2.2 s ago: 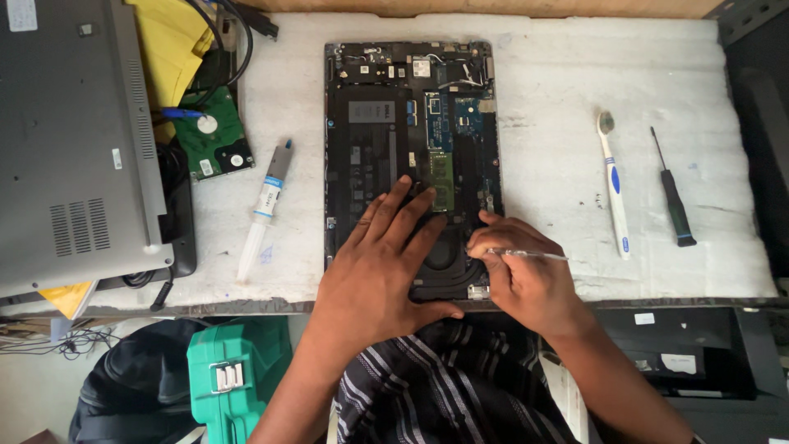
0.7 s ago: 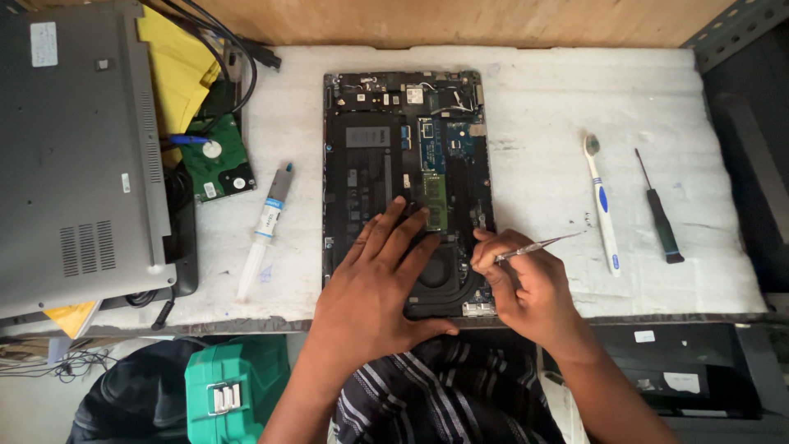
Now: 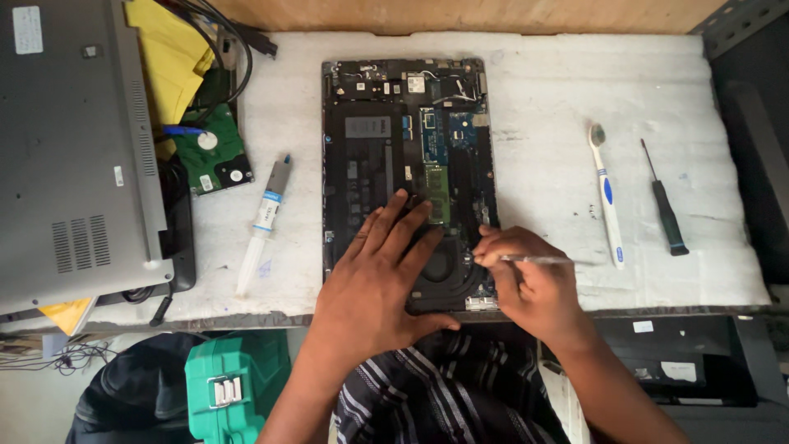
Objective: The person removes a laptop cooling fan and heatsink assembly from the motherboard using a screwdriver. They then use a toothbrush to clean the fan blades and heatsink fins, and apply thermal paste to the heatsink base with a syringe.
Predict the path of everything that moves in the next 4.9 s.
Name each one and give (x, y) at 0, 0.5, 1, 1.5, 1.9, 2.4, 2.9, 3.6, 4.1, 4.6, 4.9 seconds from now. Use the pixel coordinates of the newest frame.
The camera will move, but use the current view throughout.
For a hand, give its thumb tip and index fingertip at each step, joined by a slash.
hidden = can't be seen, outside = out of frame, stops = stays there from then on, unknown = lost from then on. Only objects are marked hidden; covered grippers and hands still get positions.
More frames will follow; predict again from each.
thin metal spatula tool: (525, 259) (538, 228) (532, 234) (531, 239) (525, 255) (530, 242) (523, 254) (532, 233) (540, 243) (574, 174) (556, 189)
right hand: (488, 253)/(488, 257) (483, 248)/(487, 241) (480, 250)/(484, 236) (481, 250)/(480, 251) (484, 250)/(482, 254) (475, 250)/(478, 253) (475, 252)/(474, 254) (483, 249)/(486, 252) (486, 249)/(486, 253) (558, 221)/(568, 196) (556, 226)/(567, 212)

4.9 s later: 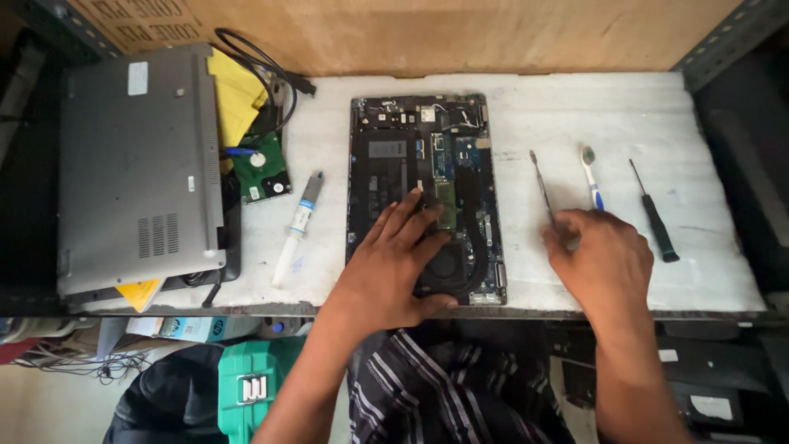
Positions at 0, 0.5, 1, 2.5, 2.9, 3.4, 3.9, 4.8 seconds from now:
cooling fan and heatsink assembly: (457, 261) (457, 261) (457, 261) (460, 252) (466, 235) (492, 199) (449, 114) (452, 114)
left hand: (450, 306)/(444, 238) (443, 288)/(438, 233) (439, 299)/(445, 237) (445, 238)/(446, 233) (478, 267)/(466, 202) (482, 257)/(503, 178) (399, 77)/(457, 91) (404, 75)/(467, 90)
right hand: (547, 231)/(557, 220) (536, 218)/(553, 202) (508, 199)/(493, 178) (473, 159)/(467, 152) (490, 140)/(484, 135) (548, 117)/(537, 116) (559, 87)/(536, 110) (547, 105)/(545, 116)

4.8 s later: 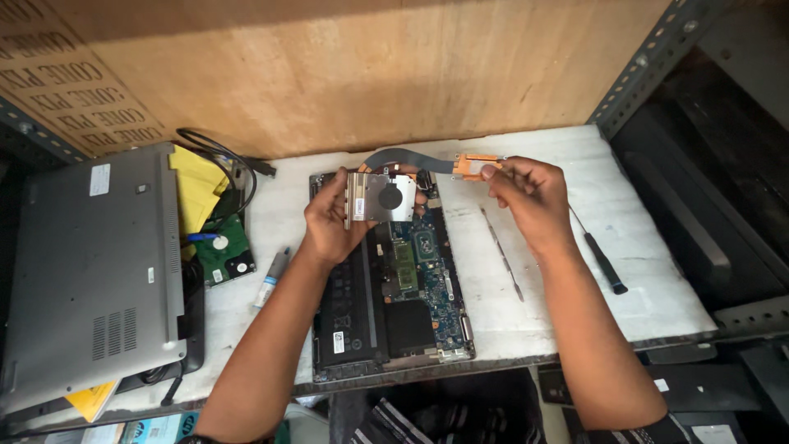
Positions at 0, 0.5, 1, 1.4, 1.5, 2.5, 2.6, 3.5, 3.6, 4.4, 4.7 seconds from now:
thin metal spatula tool: (502, 253) (502, 253) (502, 253) (502, 253) (502, 253) (502, 253) (502, 253) (502, 253) (502, 253) (637, 249) (640, 248)
cooling fan and heatsink assembly: (398, 191) (400, 194) (392, 196) (389, 192) (390, 190) (456, 212) (474, 222) (289, 263) (287, 274) (315, 279) (312, 280)
white and blue toothbrush: hidden hidden hidden hidden hidden (564, 230) (560, 233) (575, 233) (580, 241) (600, 232) (600, 232)
left hand: (343, 166)/(407, 170) (339, 176)/(369, 181) (336, 174)/(386, 175) (347, 185)/(372, 175) (346, 184)/(371, 175) (461, 258)/(461, 171) (472, 281)/(479, 190) (321, 314)/(268, 229) (320, 324)/(269, 239) (342, 331)/(294, 256) (339, 328)/(292, 259)
right hand: (484, 172)/(486, 182) (480, 176)/(488, 190) (496, 171)/(484, 181) (478, 219)/(489, 216) (466, 241)/(487, 233) (551, 249)/(574, 242) (559, 249)/(572, 244) (581, 243)/(595, 234) (562, 242)/(574, 234) (640, 259)/(642, 244) (574, 272)/(544, 247)

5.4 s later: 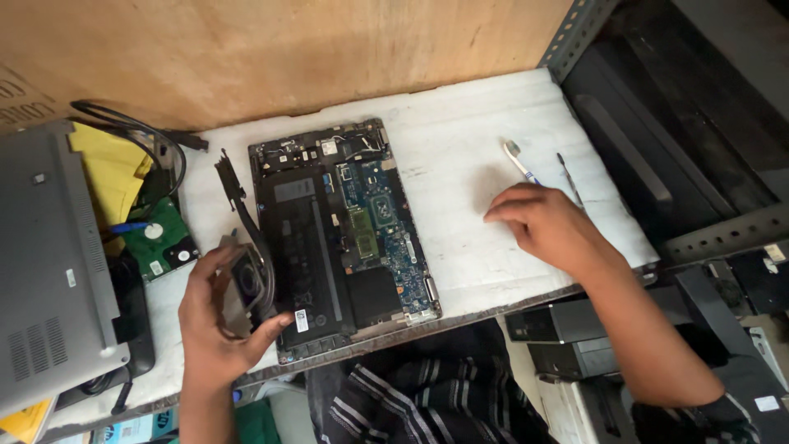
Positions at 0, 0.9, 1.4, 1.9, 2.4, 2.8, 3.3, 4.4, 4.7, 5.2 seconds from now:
cooling fan and heatsink assembly: (254, 273) (257, 272) (260, 275) (263, 271) (259, 275) (261, 272) (257, 279) (317, 253) (332, 254) (268, 268)
open laptop with exposed motherboard: (341, 233) (341, 233) (341, 233) (341, 233) (341, 233) (341, 233) (341, 233) (386, 221) (407, 215) (421, 216)
left hand: (291, 315)/(229, 251) (293, 316)/(235, 252) (293, 320)/(235, 253) (297, 317)/(239, 251) (295, 320)/(238, 254) (296, 318)/(236, 254) (294, 317)/(242, 247) (349, 280)/(305, 214) (368, 283)/(331, 209) (286, 314)/(262, 241)
right hand: (510, 226)/(488, 221) (474, 250)/(468, 250) (580, 225)/(573, 206) (588, 210)/(578, 197) (491, 229)/(486, 223) (561, 207)/(553, 192) (533, 206)/(528, 191) (444, 235)/(461, 205) (458, 224)/(481, 196) (438, 221)/(450, 192)

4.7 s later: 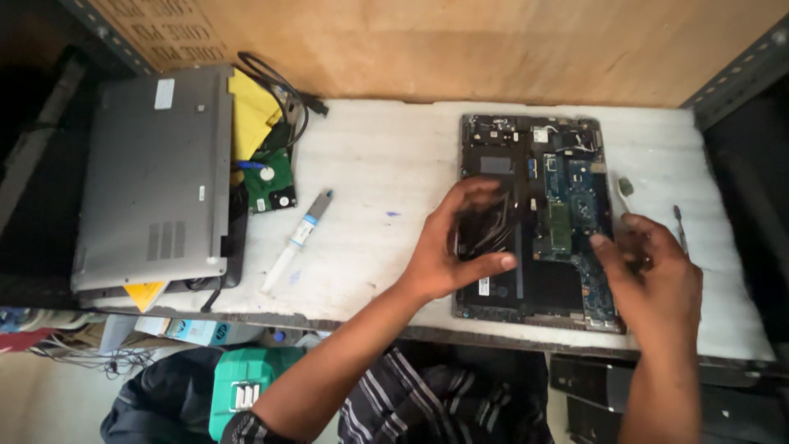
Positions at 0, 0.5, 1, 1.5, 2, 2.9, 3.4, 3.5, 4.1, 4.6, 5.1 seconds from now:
cooling fan and heatsink assembly: (483, 227) (413, 222) (410, 223) (405, 227) (415, 219) (411, 220) (409, 226) (408, 227) (406, 228) (407, 227) (412, 225)
white and blue toothbrush: (630, 212) (630, 212) (630, 212) (630, 212) (630, 212) (534, 173) (455, 214) (440, 223) (462, 211) (447, 222) (453, 207)
left hand: (513, 264)/(493, 187) (411, 268)/(419, 196) (414, 273)/(417, 188) (408, 280)/(416, 196) (399, 268)/(405, 192) (397, 271)/(405, 200) (395, 276)/(404, 205) stops
right hand: (596, 242)/(626, 222) (581, 232)/(603, 208) (557, 254)/(571, 232) (564, 247)/(580, 229) (640, 247)/(660, 235) (540, 189)/(531, 170) (478, 226)/(450, 211) (468, 226)/(436, 215) (488, 230)/(455, 214) (472, 223)/(462, 216) (475, 216)/(461, 206)

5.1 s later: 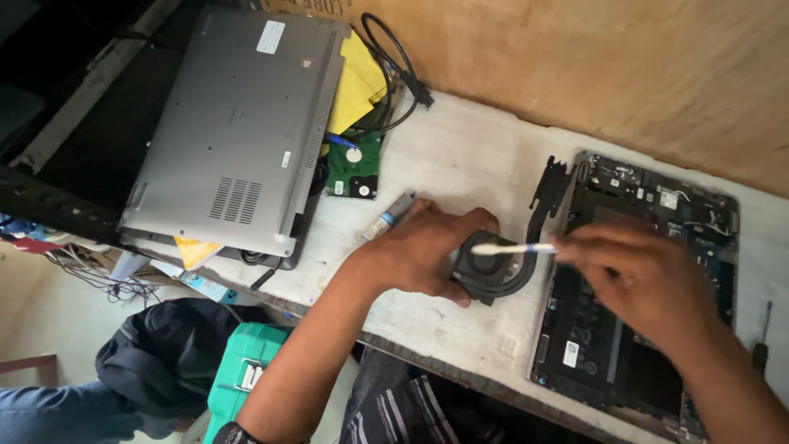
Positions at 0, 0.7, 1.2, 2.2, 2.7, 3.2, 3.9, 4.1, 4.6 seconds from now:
cooling fan and heatsink assembly: (496, 258) (491, 260) (489, 256) hidden hidden hidden (516, 258) (524, 259) (516, 254)
white and blue toothbrush: (542, 248) (516, 270) (544, 261) hidden hidden hidden (591, 248) (599, 250) (605, 248)
left hand: (460, 309)/(494, 233) (458, 310)/(489, 236) (474, 281)/(484, 238) outside outside outside (488, 300)/(501, 233) (498, 296)/(508, 234) (505, 260)/(533, 224)
right hand: (568, 267)/(554, 251) (572, 272)/(547, 259) (583, 269)/(563, 260) unknown

